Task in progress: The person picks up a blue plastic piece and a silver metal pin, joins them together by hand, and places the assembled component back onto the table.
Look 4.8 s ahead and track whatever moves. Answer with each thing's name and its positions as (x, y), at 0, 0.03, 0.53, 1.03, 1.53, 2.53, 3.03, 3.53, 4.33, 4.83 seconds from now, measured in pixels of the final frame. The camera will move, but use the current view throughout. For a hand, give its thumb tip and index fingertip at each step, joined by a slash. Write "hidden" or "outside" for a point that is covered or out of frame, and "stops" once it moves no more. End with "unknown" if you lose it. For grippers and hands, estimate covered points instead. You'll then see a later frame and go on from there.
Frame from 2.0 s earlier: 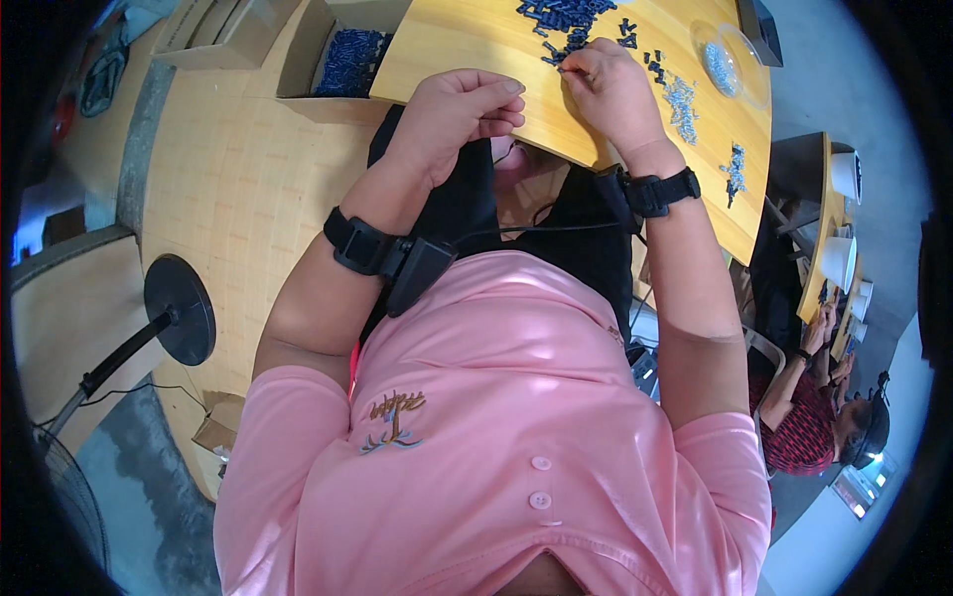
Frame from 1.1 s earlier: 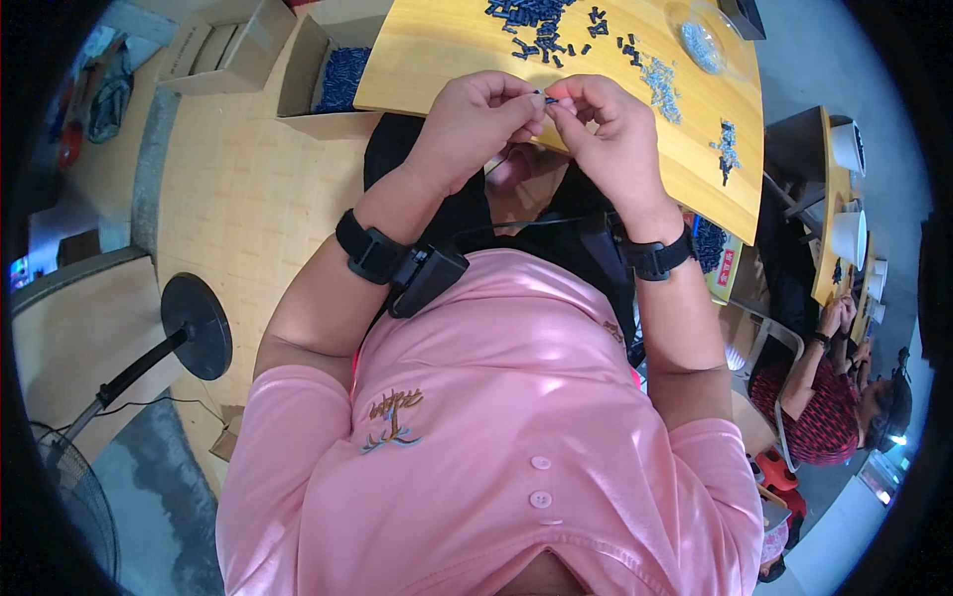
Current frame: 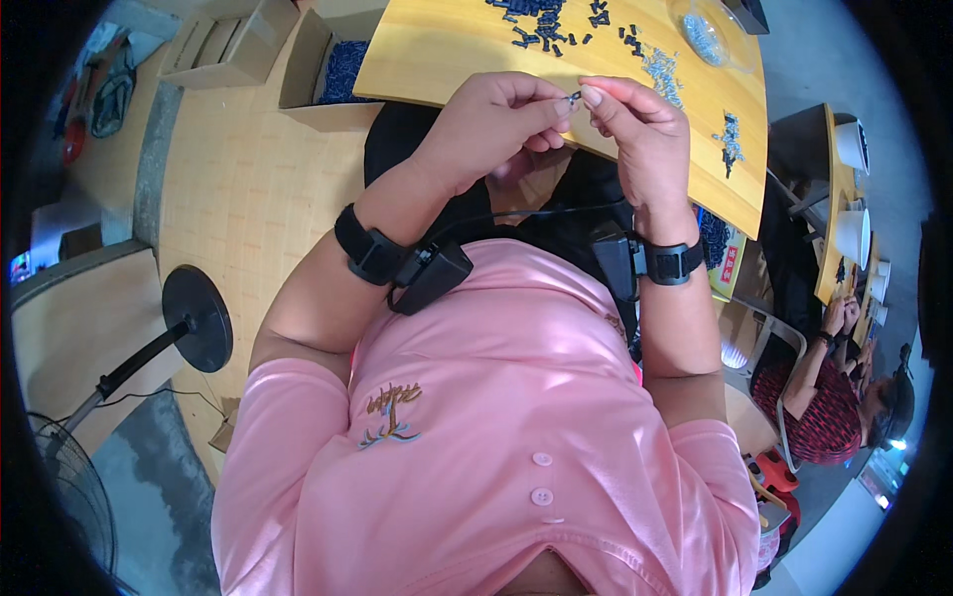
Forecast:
blue plastic piece with metal pin: (569, 100) (568, 100) (570, 102) (568, 97) (584, 110) (558, 149) (548, 142) (551, 144) hidden hidden
left hand: (563, 107)/(566, 109) (564, 106)/(566, 108) (566, 109)/(569, 107) (563, 105)/(566, 106) (582, 109)/(588, 117) (559, 155)/(566, 168) (544, 139)/(553, 146) (550, 144)/(556, 143) (463, 150)/(462, 157) (300, 5)/outside
right hand: (589, 96)/(584, 83) (590, 96)/(586, 83) (588, 100)/(586, 88) (581, 103)/(580, 88) (577, 131)/(591, 100) (558, 176)/(576, 171) (552, 156)/(575, 153) (554, 159)/(574, 157) (558, 156)/(582, 157) (556, 147)/(588, 157)

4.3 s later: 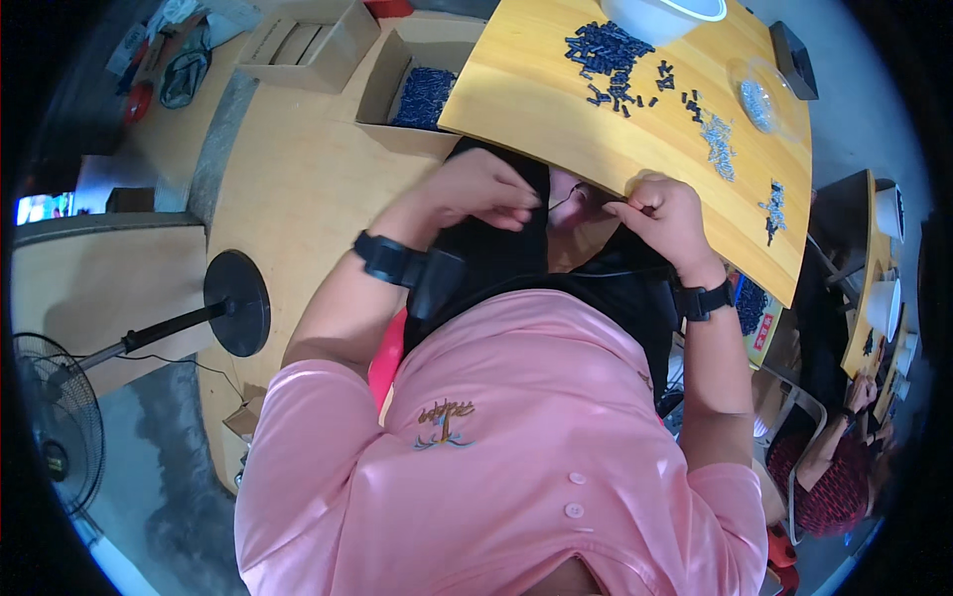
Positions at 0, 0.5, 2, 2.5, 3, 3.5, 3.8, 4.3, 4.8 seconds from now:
blue plastic piece: hidden hidden hidden hidden hidden hidden (579, 61) (602, 117) (626, 148)
left hand: (530, 194)/(528, 200) (395, 29)/(396, 23) (630, 500)/(731, 464) (573, 127)/(562, 65) (519, 106)/(517, 95) (520, 107)/(518, 100) (523, 104)/(521, 97) (588, 115)/(597, 112) (618, 151)/(626, 144)
right hand: (616, 211)/(638, 215) (615, 202)/(643, 215) (614, 202)/(639, 216) (623, 167)/(635, 170) (589, 60)/(594, 59) (584, 60)/(588, 60) (585, 64)/(589, 63) (615, 132)/(615, 113) (634, 158)/(636, 143)

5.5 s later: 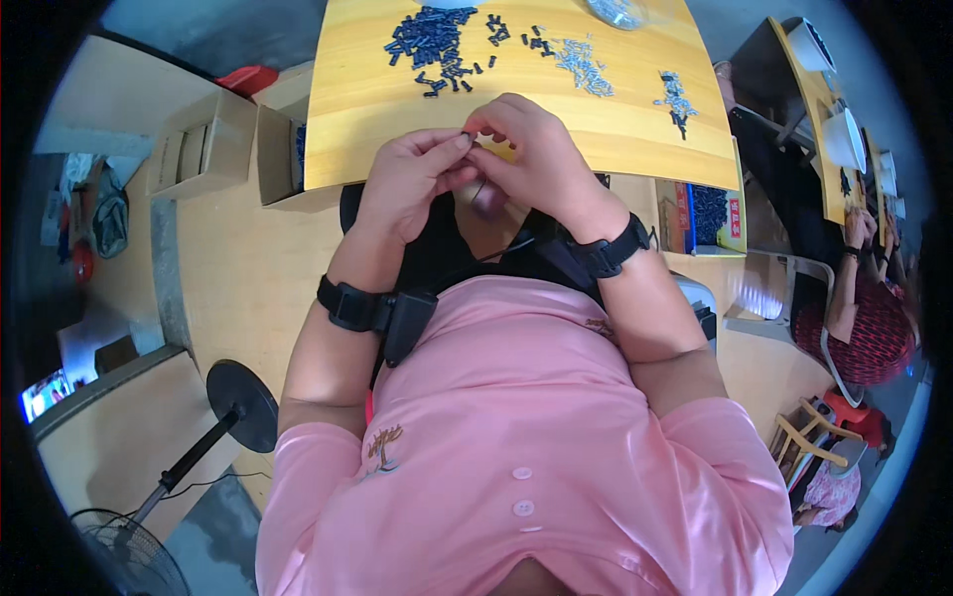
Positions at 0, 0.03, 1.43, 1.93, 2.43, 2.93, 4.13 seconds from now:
blue plastic piece: (468, 136) (465, 134) hidden (435, 118) (437, 117) (459, 120) (499, 125)
silver metal pin: hidden hidden hidden (601, 98) (587, 100) (577, 100) (500, 121)
right hand: (487, 149)/(484, 127) (489, 146)/(488, 125) (586, 84)/(589, 81) (608, 99)/(614, 96) (594, 97)/(594, 93) (579, 104)/(580, 100) (509, 127)/(507, 122)

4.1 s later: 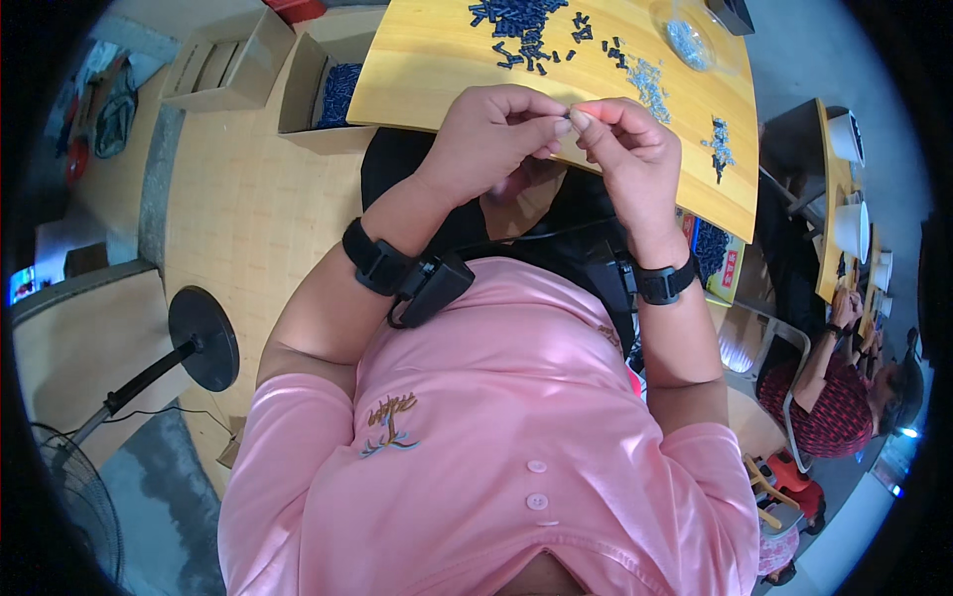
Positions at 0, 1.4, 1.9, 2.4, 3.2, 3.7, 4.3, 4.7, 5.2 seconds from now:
blue plastic piece: (566, 115) (532, 102) (515, 100) (514, 95) (543, 97) (550, 96) (569, 108) (576, 114) (579, 122)
silver metal pin: (570, 112) (536, 100) hidden hidden (547, 97) (555, 96) hidden hidden hidden
small dark plastic cap: hidden hidden (556, 56) (572, 60) (556, 105) (562, 102) (581, 105) (586, 107) (587, 113)
left hand: (559, 125)/(562, 120) (529, 107)/(533, 112) (506, 95)/(513, 103) (507, 94)/(514, 103) (544, 102)/(547, 107) (550, 105)/(550, 103) (566, 121)/(567, 110) (562, 122)/(568, 116) (564, 126)/(578, 132)
right hand: (578, 120)/(576, 115) (561, 123)/(558, 100) (559, 60)/(567, 59) (577, 68)/(581, 66) (571, 115)/(570, 102) (574, 107)/(566, 104) (594, 111)/(595, 100) (596, 118)/(592, 101) (599, 125)/(590, 104)

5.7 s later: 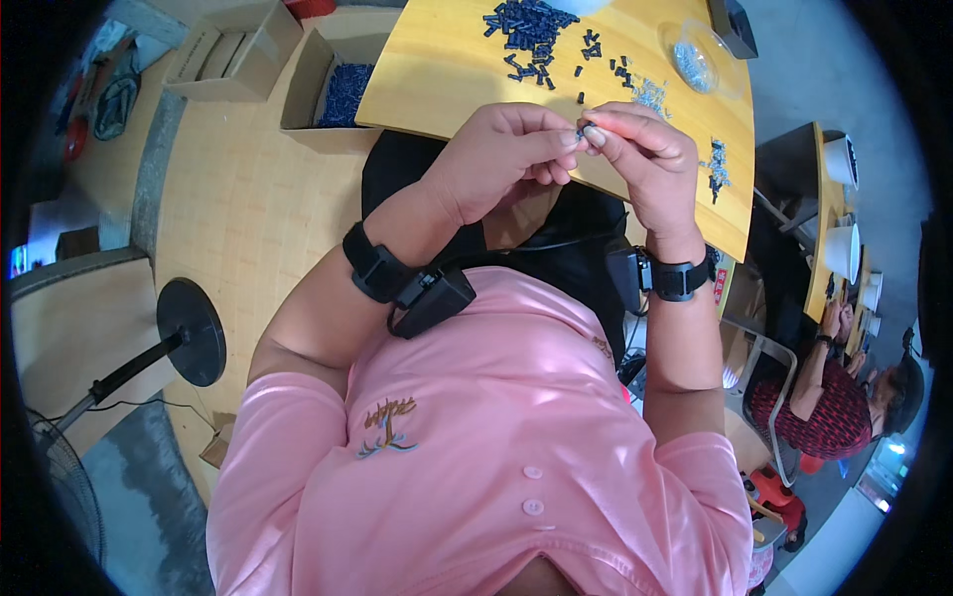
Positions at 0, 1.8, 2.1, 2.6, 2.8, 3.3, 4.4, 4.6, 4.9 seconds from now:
blue plastic piece: (581, 134) (559, 147) (539, 168) (540, 172) (540, 172) hidden hidden hidden hidden
small dark plastic cap: (585, 125) (562, 142) hidden hidden hidden hidden hidden hidden hidden
left hand: (568, 136)/(581, 146) (558, 152)/(563, 162) (536, 169)/(543, 172) (541, 171)/(547, 171) (544, 169)/(548, 167) (545, 170)/(552, 169) (548, 174)/(558, 182) stops
right hand: (596, 139)/(589, 119) (561, 172)/(581, 138) (551, 183)/(569, 167) (546, 184)/(568, 180) (548, 184)/(569, 182) (550, 185)/(567, 183) (552, 193)/(568, 185) stops

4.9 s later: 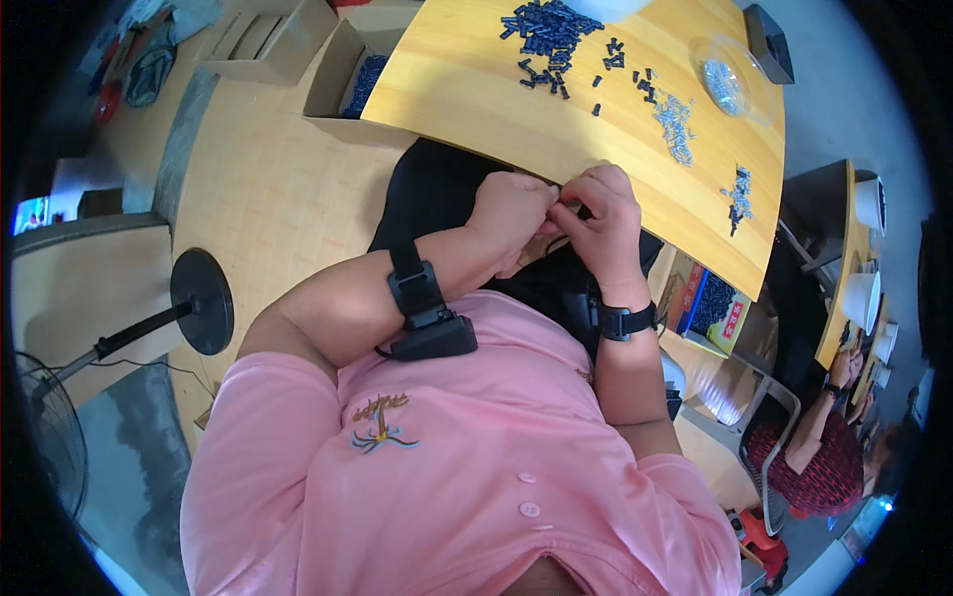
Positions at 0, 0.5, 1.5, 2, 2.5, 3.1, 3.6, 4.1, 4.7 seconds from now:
left hand: (554, 190)/(565, 201) (546, 190)/(552, 194) (628, 415)/(627, 397) (609, 534)/(602, 526) (612, 557)/(604, 560) (616, 558)/(605, 568) (625, 566)/(612, 572) (598, 562)/(584, 572) (622, 567)/(604, 577)
right hand: (560, 207)/(574, 200) (560, 205)/(574, 195) (663, 174)/(669, 165) (645, 226)/(648, 214) (617, 194)/(617, 180) (607, 185)/(606, 170) (604, 175)/(604, 163) (607, 173)/(607, 159) (611, 172)/(613, 157)

